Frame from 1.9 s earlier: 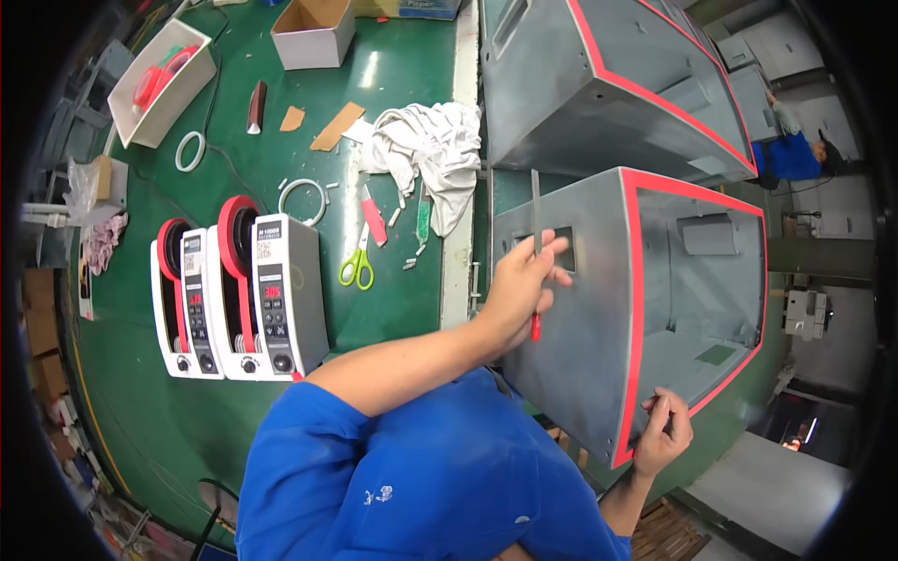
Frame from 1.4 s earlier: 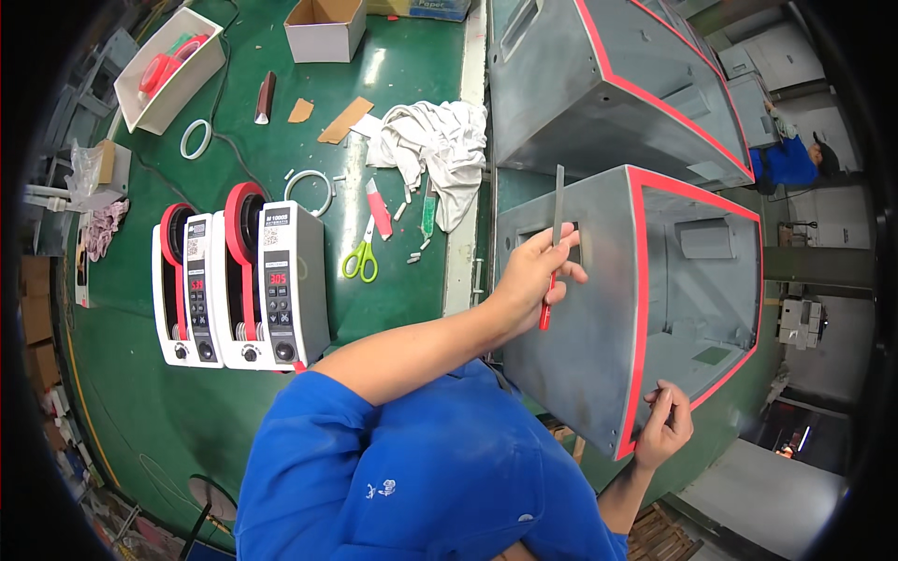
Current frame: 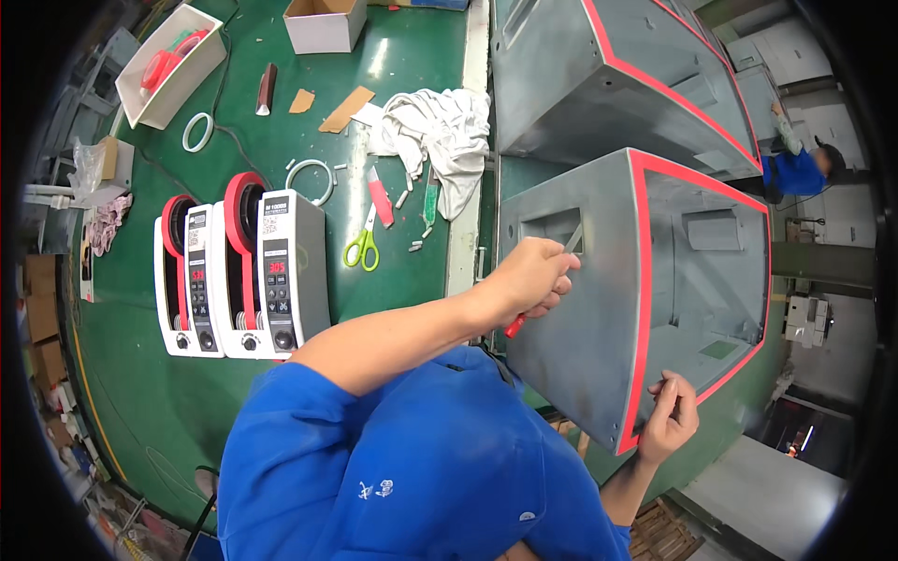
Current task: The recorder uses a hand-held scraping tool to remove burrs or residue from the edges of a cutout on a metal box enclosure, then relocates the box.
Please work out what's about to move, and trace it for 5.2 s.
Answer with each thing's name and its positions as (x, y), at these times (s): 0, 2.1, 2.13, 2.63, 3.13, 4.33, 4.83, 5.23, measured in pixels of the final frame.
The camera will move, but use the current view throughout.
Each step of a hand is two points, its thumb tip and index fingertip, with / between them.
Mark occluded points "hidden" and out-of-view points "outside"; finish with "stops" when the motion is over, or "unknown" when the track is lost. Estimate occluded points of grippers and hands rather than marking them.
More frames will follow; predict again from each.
flat metal file with red handle: (550, 278) (522, 278) (525, 270) (514, 269) (513, 269) (545, 243) (544, 233) (508, 255)
left hand: (574, 258)/(580, 266) (541, 279)/(545, 300) (547, 272)/(550, 292) (552, 243)/(555, 263) (524, 257)/(533, 273) (551, 231)/(569, 235) (549, 230)/(564, 234) (518, 255)/(508, 259)

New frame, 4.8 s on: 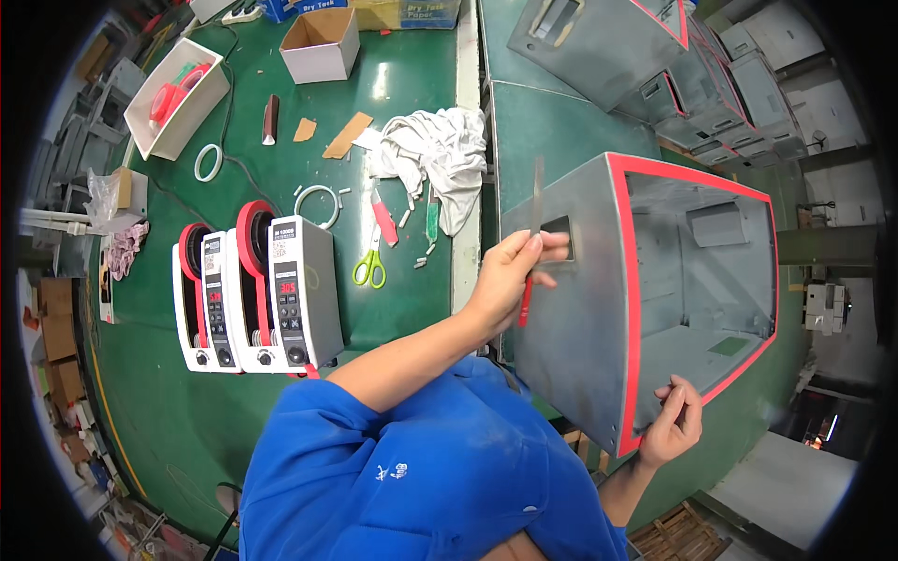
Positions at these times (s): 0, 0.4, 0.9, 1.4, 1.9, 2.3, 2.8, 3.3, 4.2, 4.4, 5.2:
flat metal file with red handle: (535, 240) (503, 264) (500, 219) (498, 210) (493, 212) (503, 214) (508, 213) (493, 219) (502, 212) (499, 227) (501, 239)
left hand: (539, 237)/(555, 239) (513, 263)/(504, 268) (516, 221)/(521, 216) (505, 219)/(518, 215) (500, 221)/(513, 217) (505, 217)/(519, 215) (515, 216)/(520, 213) (518, 219)/(513, 219) (518, 218)/(517, 218) (526, 223)/(515, 233) (521, 232)/(511, 244)

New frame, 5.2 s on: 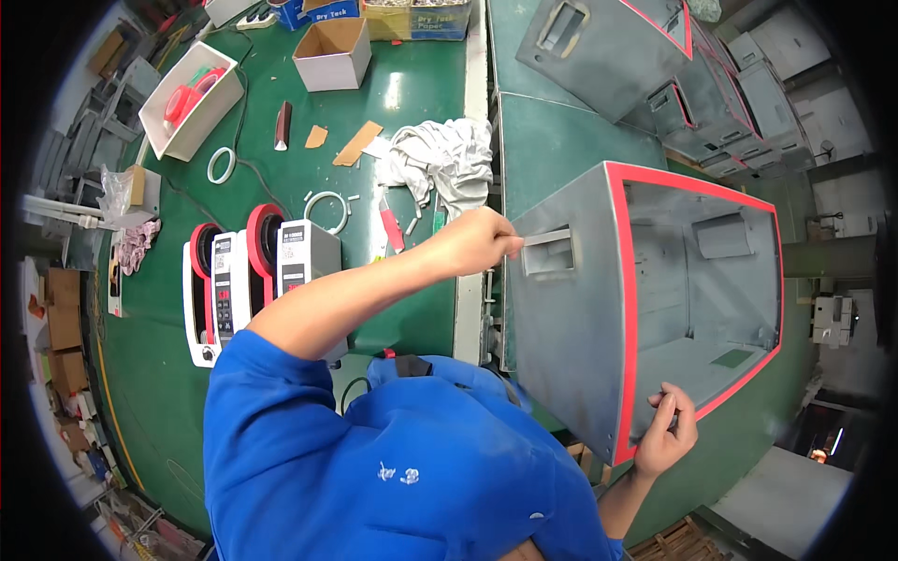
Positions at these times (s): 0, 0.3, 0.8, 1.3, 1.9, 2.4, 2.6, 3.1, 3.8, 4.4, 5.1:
flat metal file with red handle: (502, 244) (505, 239) (507, 236) (511, 225) (541, 247) (555, 236) (535, 247) (522, 294) (528, 285) (548, 260) (547, 259)
left hand: (522, 237)/(512, 249) (533, 233)/(522, 242) (534, 232)/(524, 241) (533, 226)/(525, 231) (565, 235)/(565, 231) (569, 226)/(567, 233) (541, 235)/(554, 243) (525, 295)/(529, 309) (517, 297)/(524, 296) (535, 273)/(541, 273) (533, 271)/(542, 267)
right hand: (671, 394)/(668, 384) (670, 394)/(669, 383) (668, 390)/(666, 381) (669, 388)/(668, 377) (678, 387)/(672, 377) (678, 380)/(667, 376) (682, 383)/(672, 380) (539, 333)/(544, 308) (539, 274)/(528, 265) (545, 261)/(540, 246) (542, 260)/(537, 247)

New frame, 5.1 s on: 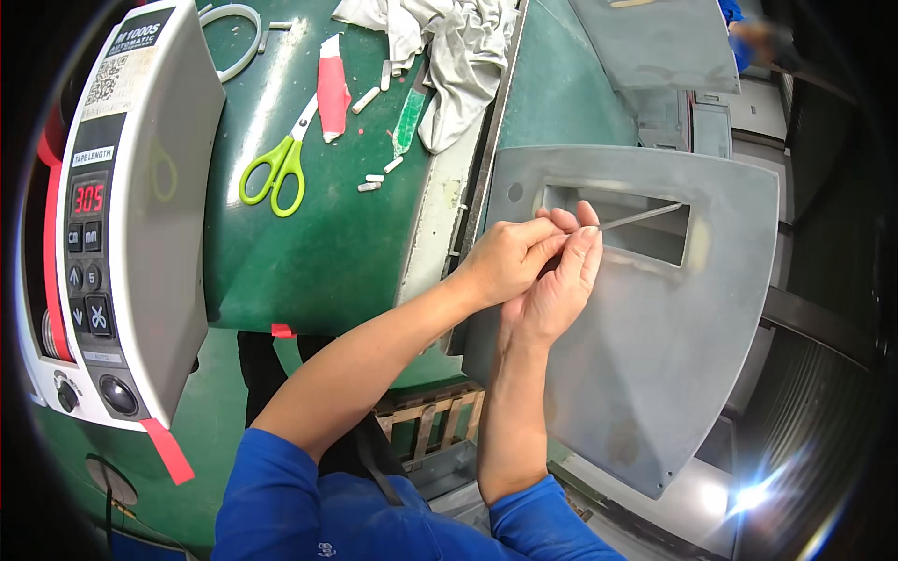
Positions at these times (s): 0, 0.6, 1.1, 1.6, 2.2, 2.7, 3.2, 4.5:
right hand: (597, 232)/(580, 208) (594, 224)/(580, 198) stops

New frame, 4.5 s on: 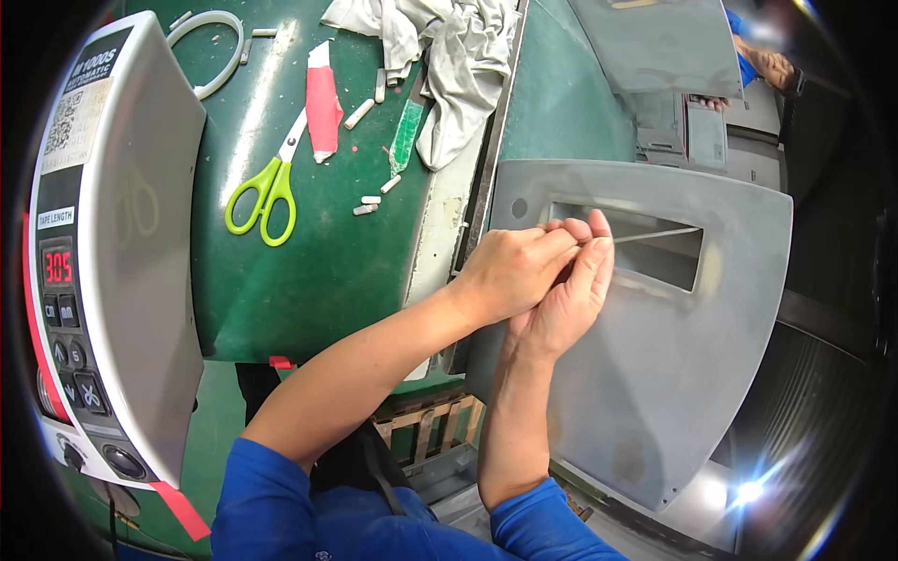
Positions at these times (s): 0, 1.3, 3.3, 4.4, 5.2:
flat metal file with red handle: (602, 243) (595, 244) (603, 251) (615, 261) (614, 264)
left hand: (569, 253)/(575, 240) (562, 257)/(564, 249) (564, 270)/(568, 259) (587, 289)/(584, 274) (580, 294)/(576, 274)
right hand: (607, 243)/(594, 215) (604, 247)/(588, 214) (613, 256)/(597, 221) (642, 271)/(634, 229) (658, 266)/(657, 231)

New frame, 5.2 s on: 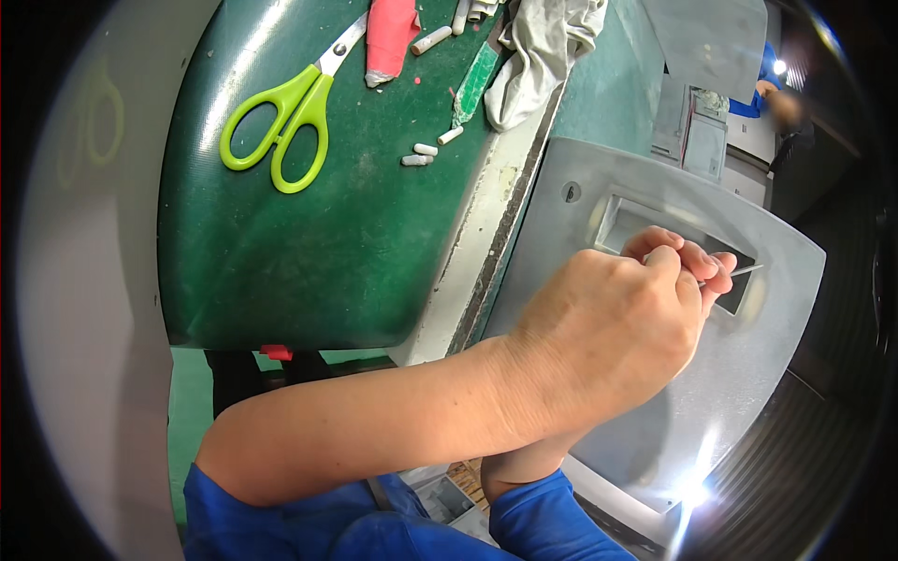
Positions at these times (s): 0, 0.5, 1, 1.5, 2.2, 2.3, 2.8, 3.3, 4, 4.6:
flat metal file with red handle: (696, 285) (701, 289) (729, 276) (717, 243) (742, 243) (749, 244) (749, 235) (741, 221) (747, 228) (515, 367)
left hand: (664, 310)/(663, 288) (697, 315)/(678, 310) (732, 301)/(725, 300) (721, 255)/(719, 232) (742, 244)/(746, 226) (750, 248)/(751, 230) (749, 237)/(748, 212) (739, 214)/(741, 183) (762, 240)/(748, 210) (496, 407)/(480, 381)
right hand: (725, 292)/(739, 263) (730, 295)/(740, 260) (732, 269)/(747, 247) (719, 253)/(728, 234) (735, 250)/(750, 246) (738, 249)/(757, 248) (741, 243)/(758, 236) (735, 235)/(753, 224) (735, 234)/(750, 225) (582, 332)/(536, 299)

